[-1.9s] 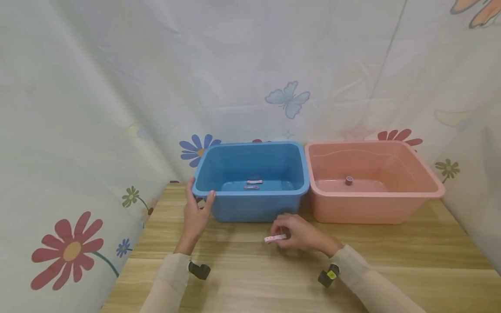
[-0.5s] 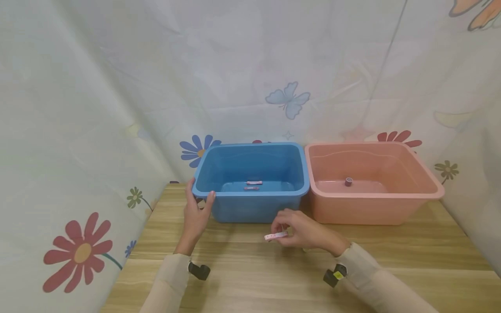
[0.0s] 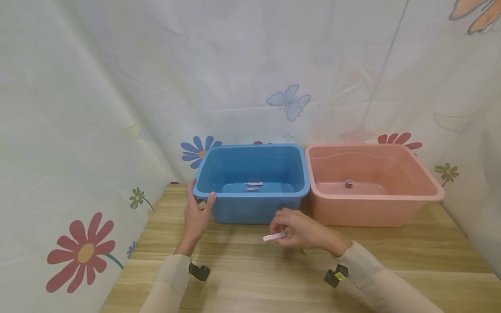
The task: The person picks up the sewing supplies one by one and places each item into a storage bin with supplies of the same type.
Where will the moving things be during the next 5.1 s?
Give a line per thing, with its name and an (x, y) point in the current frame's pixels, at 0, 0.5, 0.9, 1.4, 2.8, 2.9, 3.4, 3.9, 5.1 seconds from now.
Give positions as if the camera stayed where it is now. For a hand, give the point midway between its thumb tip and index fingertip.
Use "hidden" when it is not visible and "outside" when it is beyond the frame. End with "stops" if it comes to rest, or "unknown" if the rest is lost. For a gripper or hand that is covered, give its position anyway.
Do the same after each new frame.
small pink and white sewing packet: (275, 237) (273, 234) (273, 233) (272, 229) (269, 208) (269, 206) (271, 193) (272, 185) (267, 166)
right hand: (268, 236) (267, 235) (266, 233) (267, 230) (263, 209) (264, 206) (265, 194) (265, 187) (260, 169)

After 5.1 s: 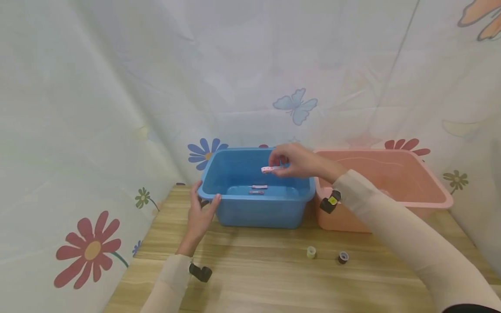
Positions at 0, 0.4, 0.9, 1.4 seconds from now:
small pink and white sewing packet: (272, 169) (270, 163) (269, 160) (265, 157)
right hand: (266, 171) (264, 165) (263, 161) (258, 158)

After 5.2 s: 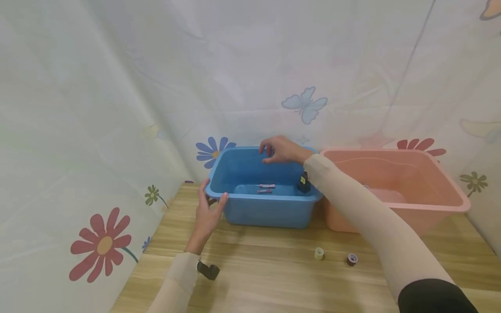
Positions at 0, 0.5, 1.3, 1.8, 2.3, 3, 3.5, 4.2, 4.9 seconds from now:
right hand: (257, 158) (257, 155) (262, 150) (270, 148) (277, 147) (291, 153) (299, 158) (312, 169) (329, 180)

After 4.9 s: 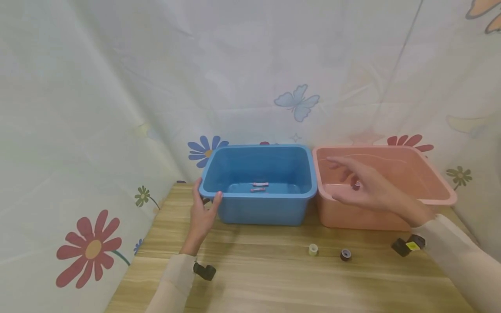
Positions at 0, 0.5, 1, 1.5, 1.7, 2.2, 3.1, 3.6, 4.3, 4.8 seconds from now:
right hand: (322, 178) (338, 188) (348, 203) (350, 211) (348, 218) (343, 231) (339, 242) (337, 248) (337, 253) (337, 254)

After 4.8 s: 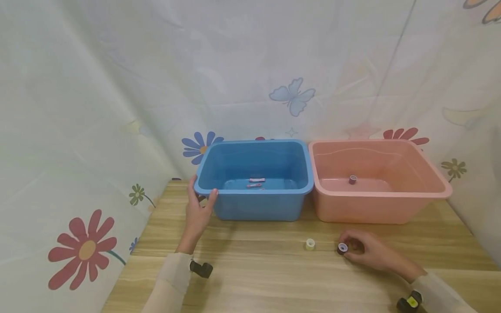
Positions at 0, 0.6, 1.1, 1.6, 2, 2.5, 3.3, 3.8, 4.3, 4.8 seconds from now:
dark purple thread spool: (342, 249) (342, 248) (343, 248) (346, 247) (347, 246) (348, 245) (351, 239) (352, 233) (352, 228) (355, 220)
right hand: (333, 249) (333, 249) (334, 248) (338, 247) (339, 245) (340, 244) (342, 238) (343, 231) (345, 226) (348, 219)

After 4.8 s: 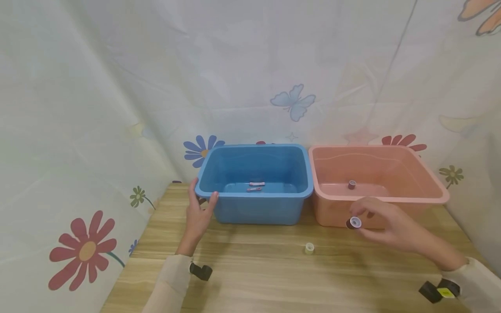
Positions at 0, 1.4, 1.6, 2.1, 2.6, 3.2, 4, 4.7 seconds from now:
dark purple thread spool: (354, 223) (359, 195) (359, 190) (360, 173) (357, 158) (353, 150) (348, 145) (346, 144)
right hand: (347, 223) (350, 196) (350, 191) (352, 176) (351, 162) (346, 155) (340, 148) (338, 148)

